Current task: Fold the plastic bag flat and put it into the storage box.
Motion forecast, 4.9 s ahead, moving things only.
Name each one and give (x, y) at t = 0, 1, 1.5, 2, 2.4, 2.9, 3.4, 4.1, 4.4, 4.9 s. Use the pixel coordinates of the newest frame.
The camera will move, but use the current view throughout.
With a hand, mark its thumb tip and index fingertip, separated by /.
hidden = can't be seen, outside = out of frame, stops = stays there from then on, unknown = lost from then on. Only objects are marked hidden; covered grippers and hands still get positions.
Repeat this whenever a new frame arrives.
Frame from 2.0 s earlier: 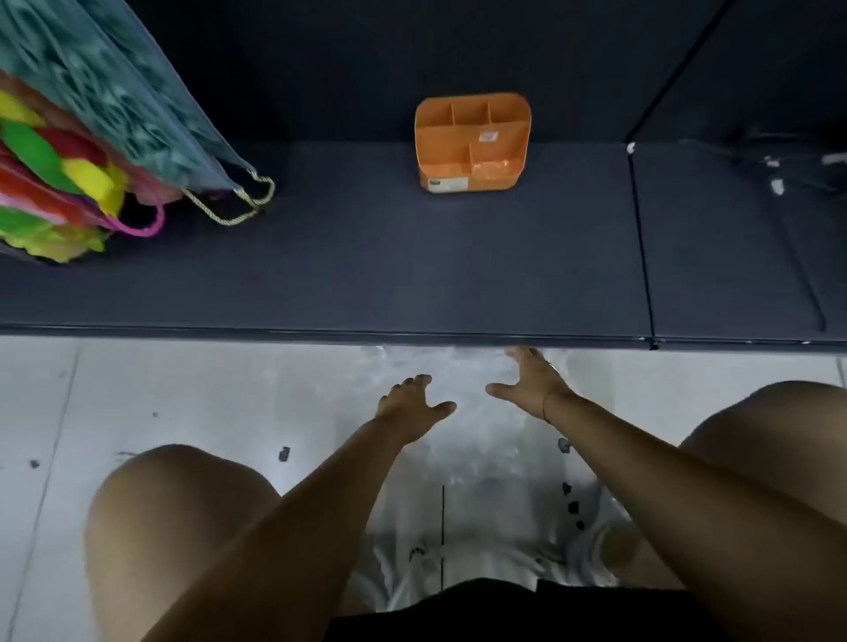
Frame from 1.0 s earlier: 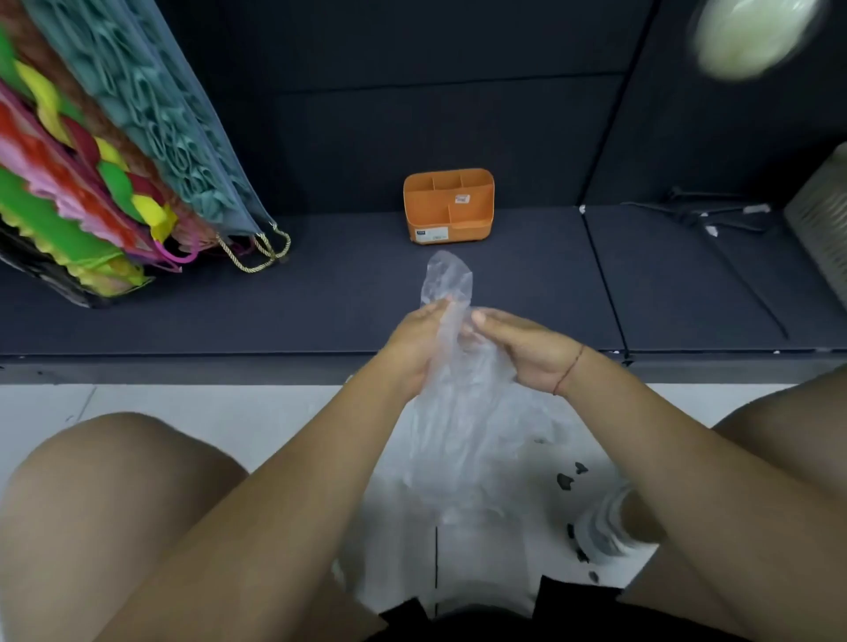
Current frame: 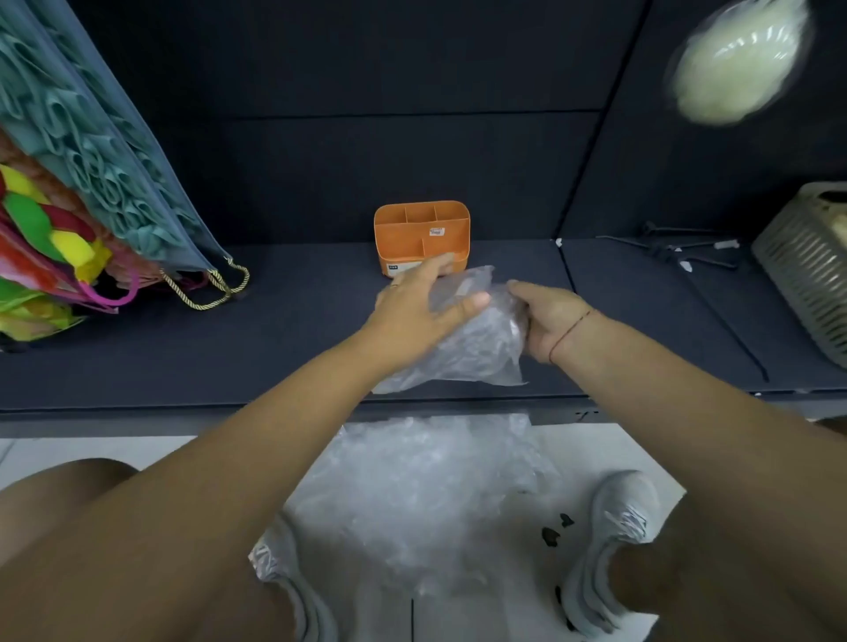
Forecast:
clear plastic bag: (470, 338) (417, 342) (409, 369) (409, 374) (401, 374) (396, 364) (408, 351) (391, 346) (394, 352) (396, 350)
left hand: (487, 291)/(456, 251) (344, 270)/(344, 302) (319, 300)/(327, 329) (425, 331)/(394, 286) (400, 305)/(394, 333) (357, 300)/(359, 319) (348, 306)/(348, 315) (332, 327)/(346, 349) (364, 384)/(358, 399) (341, 390)/(342, 407)
right hand: (499, 284)/(488, 293) (480, 276)/(519, 311) (477, 317)/(475, 318) (449, 308)/(447, 296) (472, 310)/(459, 310) (500, 312)/(502, 315) (526, 299)/(522, 300) (465, 380)/(469, 372) (473, 372)/(481, 376) (504, 371)/(510, 376)

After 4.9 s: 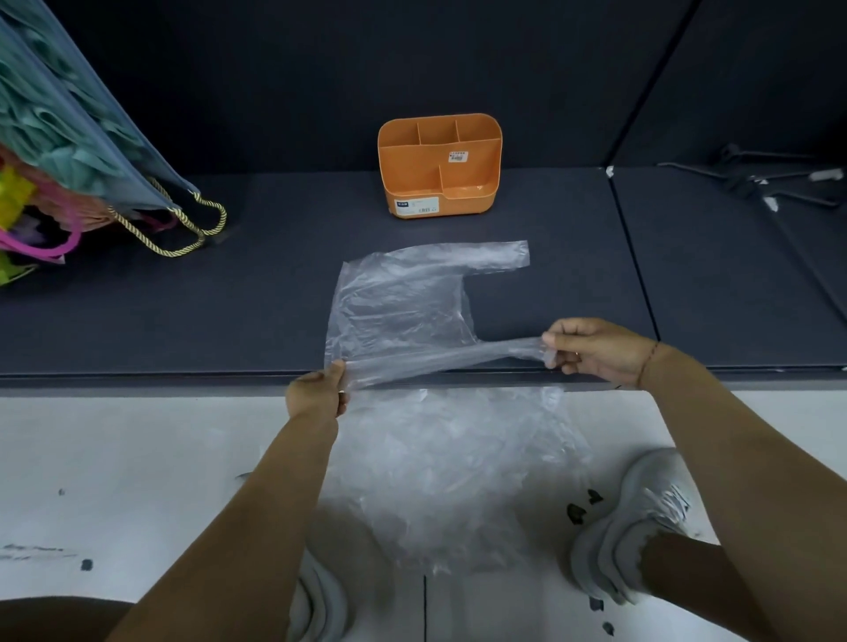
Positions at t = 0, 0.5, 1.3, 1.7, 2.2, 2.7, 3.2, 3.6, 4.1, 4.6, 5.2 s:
clear plastic bag: (408, 312) (411, 310) (398, 308) (414, 303) (432, 312) (448, 315) (449, 321) (446, 314) (448, 307) (443, 310) (431, 311)
left hand: (342, 358)/(343, 379) (403, 327)/(369, 311) (461, 317)/(463, 328) (459, 330)/(446, 313) (420, 369)/(388, 326) (372, 258)/(373, 275) (385, 250)/(387, 259) (368, 247)/(376, 260) (391, 271)/(374, 252) (404, 300)/(380, 266) (394, 390)/(388, 348)
right hand: (541, 341)/(549, 349) (531, 332)/(522, 323) (494, 333)/(485, 328) (527, 309)/(523, 303) (568, 329)/(566, 342) (554, 240)/(563, 252) (567, 232)/(563, 247) (570, 237)/(564, 255) (507, 257)/(510, 237) (525, 299)/(549, 271) (503, 374)/(528, 339)

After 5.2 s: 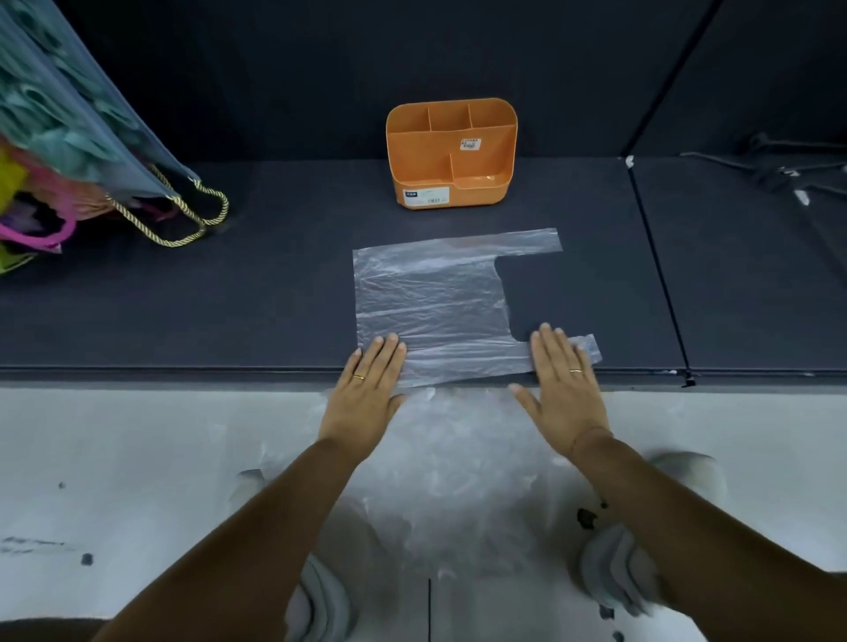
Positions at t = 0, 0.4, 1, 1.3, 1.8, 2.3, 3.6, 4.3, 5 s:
clear plastic bag: (439, 307) (430, 308) (426, 295) (422, 287) (410, 289) (424, 290) (454, 324) (460, 321) (474, 321)
left hand: (400, 389)/(394, 345) (366, 395)/(391, 365) (360, 300)/(360, 303) (352, 263)/(349, 271) (395, 293)/(389, 270) (381, 305)/(343, 270) (405, 357)/(413, 349) (356, 312)/(344, 304) (410, 344)/(393, 307)
right hand: (515, 374)/(541, 337) (465, 385)/(483, 324) (549, 302)/(551, 305) (526, 245)/(534, 251) (414, 272)/(411, 239) (480, 277)/(498, 240) (494, 344)/(485, 337) (517, 313)/(528, 296) (511, 331)/(541, 291)

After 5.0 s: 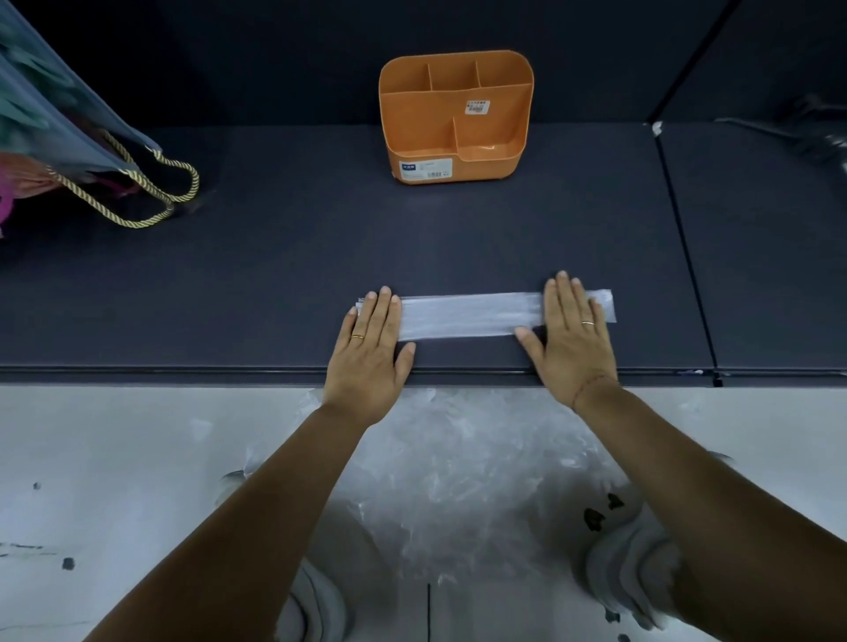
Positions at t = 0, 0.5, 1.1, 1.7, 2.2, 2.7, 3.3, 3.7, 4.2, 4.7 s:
clear plastic bag: (479, 314) (479, 314) (493, 328) (454, 314) (447, 321) (455, 333) (450, 325) (450, 316) (442, 307) (441, 302)
left hand: (408, 340)/(388, 298) (479, 336)/(436, 290) (526, 381)/(497, 300) (475, 328)/(491, 325) (486, 310)/(496, 321) (427, 293)/(430, 294) (472, 389)/(468, 346) (452, 349)/(458, 360) (402, 285)/(405, 280) (428, 315)/(425, 298)
right hand: (521, 326)/(554, 279) (573, 305)/(586, 294) (572, 360)/(564, 354) (515, 318)/(491, 316) (491, 347)/(491, 324) (498, 355)/(501, 345) (497, 334)/(493, 345) (489, 363)/(467, 333) (462, 304)/(462, 309) (452, 314)/(462, 320)

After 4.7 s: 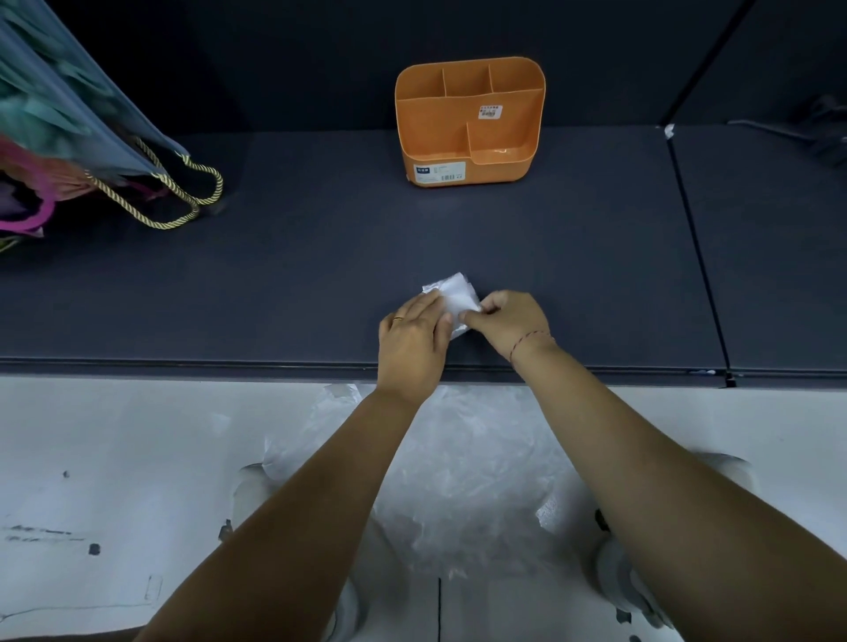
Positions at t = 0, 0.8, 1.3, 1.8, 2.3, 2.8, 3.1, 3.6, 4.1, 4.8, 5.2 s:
clear plastic bag: (454, 300) (480, 309) (527, 270) (531, 226) (473, 124) (465, 156) (455, 159) (459, 159) (493, 92) stops
orange storage box: (470, 122) (470, 122) (470, 122) (466, 148) (470, 213) (474, 208) (473, 205) (472, 205) (471, 205) (489, 128) (489, 128)
clear plastic bag: hidden hidden hidden hidden hidden hidden hidden hidden hidden (495, 450) (519, 406)
left hand: (442, 313)/(439, 297) (468, 302)/(468, 304) (438, 181)/(434, 174) (448, 199)/(443, 190) (451, 243)/(396, 198) (459, 244)/(397, 190) (459, 242)/(399, 188) (457, 278)/(441, 226) (451, 300)/(440, 246) (462, 280)/(445, 221) (462, 223)/(448, 164)
right hand: (465, 312)/(474, 318) (487, 310)/(481, 296) (535, 284)/(532, 283) (543, 250)/(537, 248) (497, 132)/(489, 135) (493, 132)/(479, 142) (464, 148)/(463, 143) (460, 150)/(474, 124) (478, 157)/(499, 138) (516, 417)/(514, 418) (563, 346)/(588, 382)

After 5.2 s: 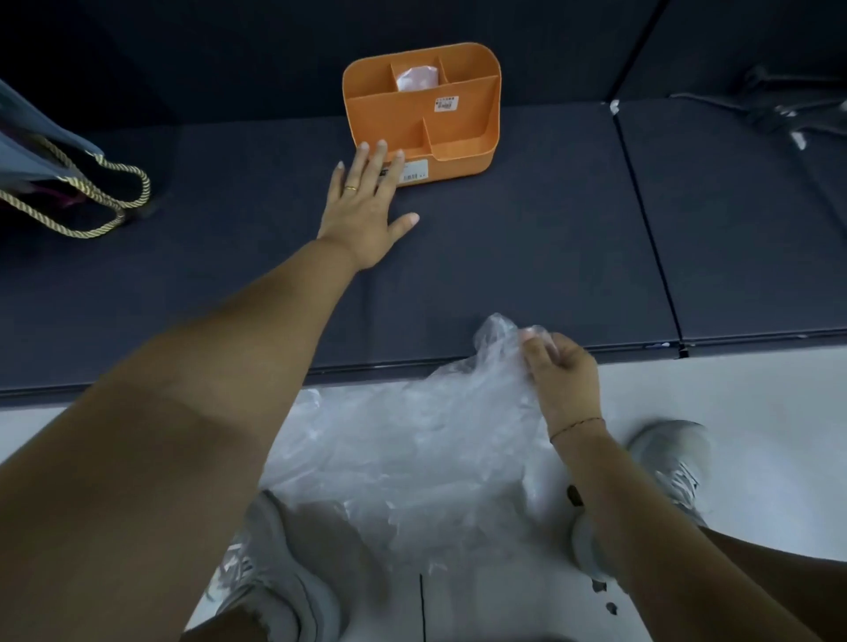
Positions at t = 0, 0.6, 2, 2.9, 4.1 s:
clear plastic bag: (483, 397) (507, 375) (480, 393) (468, 397) (463, 411)
left hand: (413, 213)/(394, 151) (513, 307)/(508, 301) (392, 314)/(385, 352) (321, 306)/(350, 319) (378, 289)/(390, 306)
right hand: (523, 333)/(549, 367) (513, 260)/(499, 274) (550, 270)/(580, 325) (543, 317)/(566, 307) (502, 358)/(498, 352)

